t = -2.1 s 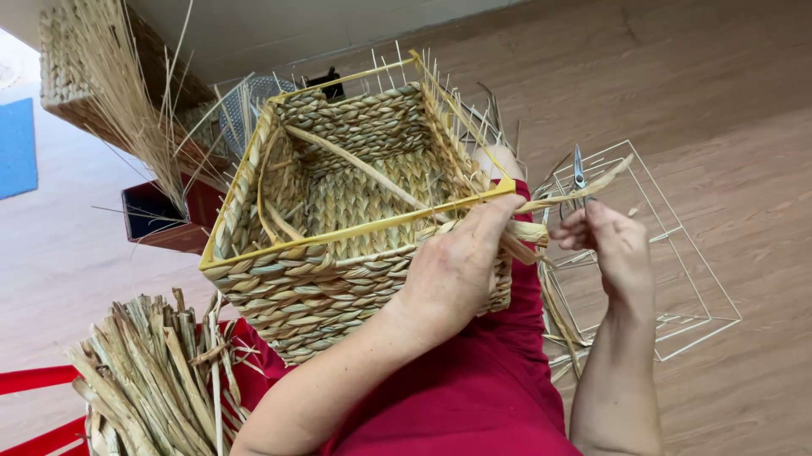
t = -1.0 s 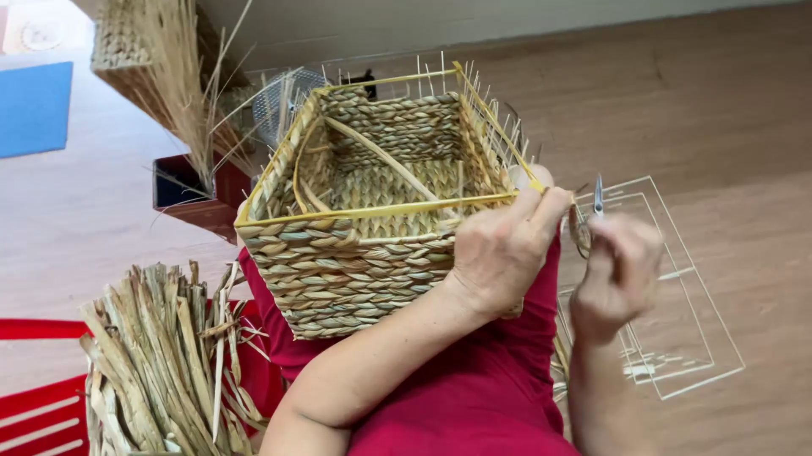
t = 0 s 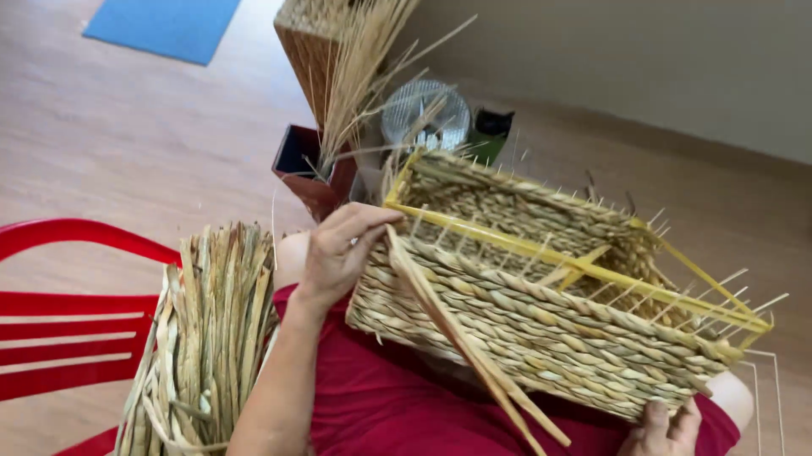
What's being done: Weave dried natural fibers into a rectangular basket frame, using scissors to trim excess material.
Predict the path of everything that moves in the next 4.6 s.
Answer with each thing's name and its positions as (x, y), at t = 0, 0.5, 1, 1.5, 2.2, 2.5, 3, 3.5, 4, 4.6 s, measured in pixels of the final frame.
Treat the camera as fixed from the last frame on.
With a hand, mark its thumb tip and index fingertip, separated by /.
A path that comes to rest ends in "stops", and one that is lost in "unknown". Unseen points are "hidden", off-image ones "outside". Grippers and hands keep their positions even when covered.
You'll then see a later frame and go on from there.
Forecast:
rectangular woven basket: (546, 291) (526, 259) (513, 251) (510, 247) (525, 261) (526, 258) (520, 250) (503, 245) (500, 237) (490, 242)
tan dried fiber strand: (463, 342) (438, 332) (448, 312) (441, 327) (489, 321) (492, 303) (562, 232) (450, 180) (435, 186) (496, 242)
left hand: (386, 227)/(398, 210) (358, 223)/(361, 202) (377, 209)/(377, 196) (372, 207)/(380, 191) (374, 219)/(385, 202) (383, 214)/(385, 201) (385, 211)/(386, 198) (379, 203)/(383, 189) (388, 191)/(394, 185) (386, 198)/(396, 185)
right hand: (655, 389)/(675, 372) (652, 385)/(676, 375) (466, 321)/(474, 284) (377, 269)/(393, 230) (418, 241)/(411, 231) (428, 237)/(423, 218) (623, 259)/(550, 261) (410, 205)/(408, 166) (428, 203)/(426, 160) (558, 290)/(559, 264)

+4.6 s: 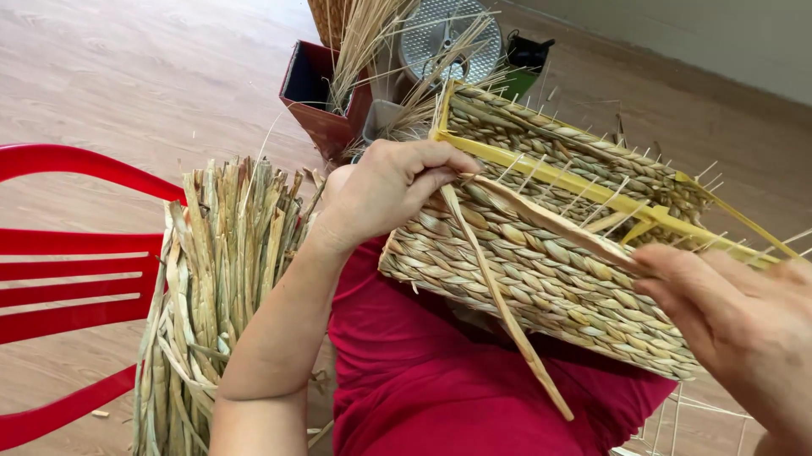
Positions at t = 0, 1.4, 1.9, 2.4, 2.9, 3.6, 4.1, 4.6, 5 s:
rectangular woven basket: (577, 234) (596, 231) (590, 230) (602, 234) (602, 230) (596, 231) (595, 235) (601, 237) (609, 239)
tan dried fiber strand: (565, 228) (656, 331) (551, 295) (556, 302) (699, 246) (685, 246) (592, 241) (648, 304) (657, 323)
left hand: (454, 172)/(468, 157) (488, 180)/(486, 167) (485, 169)/(487, 162) (462, 148)/(463, 141) (525, 198)/(515, 178) (507, 178)/(512, 176) (501, 166)/(506, 142) (541, 211)/(531, 196) (523, 187)/(529, 179)
right hand: (643, 291)/(644, 261) (537, 208)/(523, 167) (539, 218)/(563, 176) (559, 248)/(579, 236) (589, 227)/(602, 211) (548, 229)/(568, 190) (580, 249)/(609, 243) (588, 258)/(595, 243) (541, 226)/(545, 205)

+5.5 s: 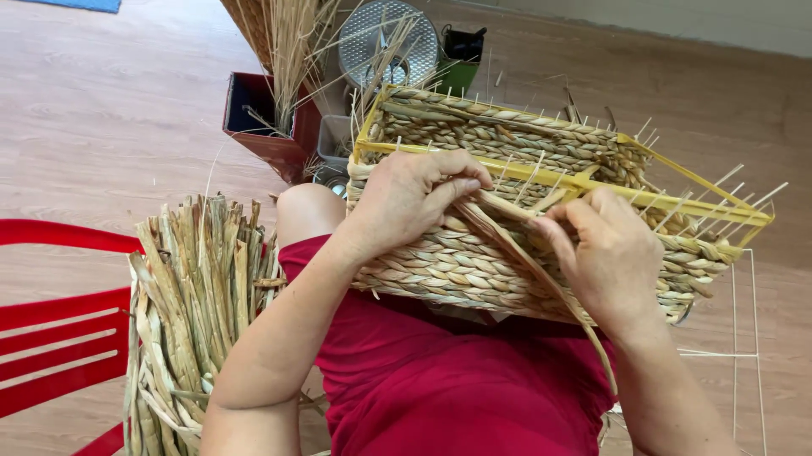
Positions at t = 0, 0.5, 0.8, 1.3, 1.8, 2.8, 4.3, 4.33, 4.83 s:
rectangular woven basket: (535, 213) (530, 213) (532, 211) (532, 214) (538, 216) (539, 217) (514, 213) stops
tan dried fiber strand: (552, 281) (515, 241) (620, 159) (663, 162) (545, 226) (641, 296) (571, 270) stops
left hand: (478, 186)/(487, 177) (461, 197)/(469, 167) (490, 196)/(478, 188) (469, 182)/(469, 169) (496, 196)/(505, 191) (500, 204)/(502, 195) (230, 287)/(209, 287) (228, 287)/(209, 287) (246, 271)/(230, 275)
right hand: (535, 221)/(554, 215) (530, 256)/(539, 243) (533, 232)/(537, 219) (507, 207)/(506, 192) (564, 238)/(585, 232) (527, 207)/(527, 183) (633, 246)/(634, 244) (632, 247)/(633, 245) (628, 243)/(627, 243)

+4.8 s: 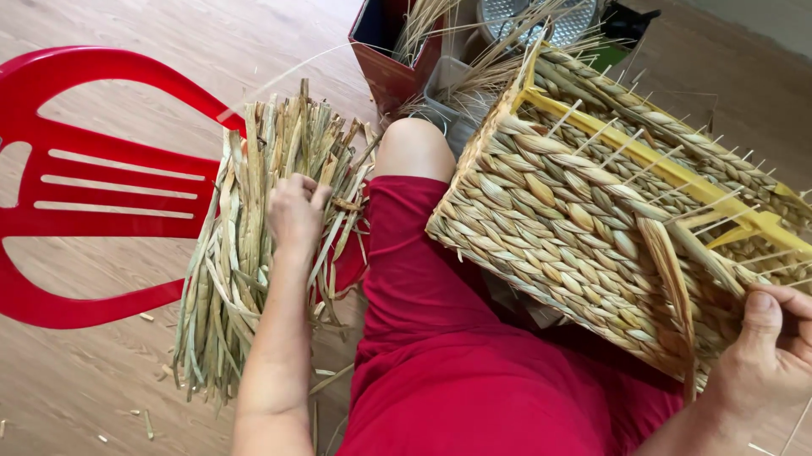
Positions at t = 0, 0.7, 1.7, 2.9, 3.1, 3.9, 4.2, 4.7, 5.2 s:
rectangular woven basket: (628, 218) (665, 215) (689, 217) (683, 211) (683, 212) (686, 225) (676, 221) (666, 219) (689, 225)
tan dried fiber strand: (675, 298) (661, 249) (703, 313) (665, 290) (662, 267) (780, 331) (790, 277) (777, 306) hidden
pale dried fiber strand: (294, 171) (494, 218) hidden (811, 305) (799, 301) (792, 360) (692, 284) (685, 291) outside
left hand: (321, 186)/(305, 185) (479, 224)/(479, 205) (655, 200)/(672, 178) (654, 191)/(659, 170) (663, 195)/(681, 179) (666, 208)/(679, 191) (676, 212)/(683, 202) (668, 200)/(680, 183) (715, 268)/(724, 239)
right hand: (760, 296)/(759, 296) (682, 314)/(686, 283) outside (664, 264)/(700, 249) (663, 278)/(687, 268) (690, 236)/(717, 211) (724, 267)/(794, 238) (700, 293)/(745, 286) (739, 280)/(760, 266)

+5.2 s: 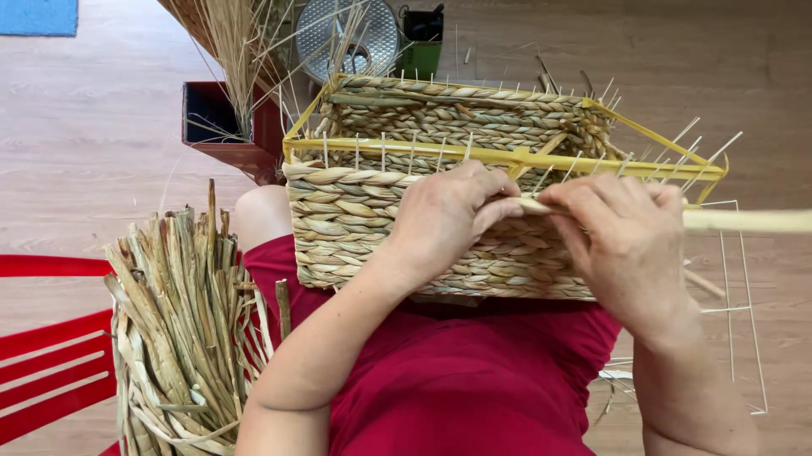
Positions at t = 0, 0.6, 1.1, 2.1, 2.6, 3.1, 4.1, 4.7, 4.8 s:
tan dried fiber strand: hidden hidden (592, 258) (626, 289) (625, 286) (641, 281) (633, 285) (628, 278) (628, 271)
pale dried fiber strand: (672, 218) (473, 80) (362, 146) (335, 200) (389, 182) (594, 107) (608, 117) (573, 167) (574, 152)
left hand: (520, 215)/(513, 189) (505, 222)/(496, 203) (501, 202)/(494, 181) (494, 194)/(500, 178) (491, 191)/(496, 174) (492, 190)/(497, 171) (538, 197)/(555, 169) (496, 198)/(503, 187) (461, 193)/(465, 179)
right hand: (548, 214)/(549, 198) (512, 192)/(494, 171) (555, 83)/(537, 69) (540, 161)/(514, 152) (531, 160)/(515, 161) (549, 153)/(523, 137) (570, 161)/(546, 162) (589, 183)/(573, 172) (595, 162)/(579, 153)

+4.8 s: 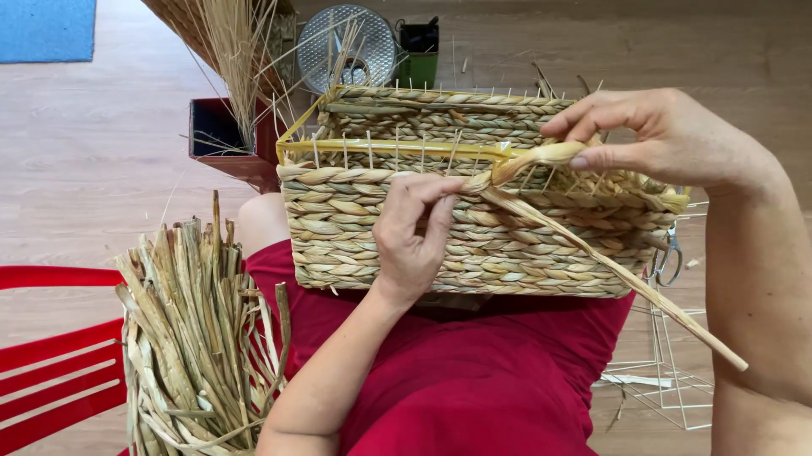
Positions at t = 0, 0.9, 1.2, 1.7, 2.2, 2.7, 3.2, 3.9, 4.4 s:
tan dried fiber strand: (615, 269) (618, 285) (636, 281) (692, 188) (675, 216) (641, 219) (603, 216) (558, 213) (596, 242)
pale dried fiber strand: (558, 153) (642, 252) (587, 234) (581, 229) (546, 239) (555, 240) (724, 213) (682, 198) (601, 204)
left hand: (448, 196)/(451, 182) (454, 216)/(482, 181) (457, 207)/(485, 178) (499, 208)/(525, 186) (511, 181)/(518, 164) (527, 178)/(537, 168) (552, 205)/(546, 192) (535, 181)/(545, 174) (533, 173)/(530, 154)
right hand: (579, 163)/(564, 154) (755, 318)/(746, 319) (638, 284)/(663, 252) (608, 207)/(615, 163) (559, 216)/(581, 175) (561, 240)/(588, 223) (599, 217)/(579, 207) (582, 210)/(603, 175) (626, 212)/(658, 206)

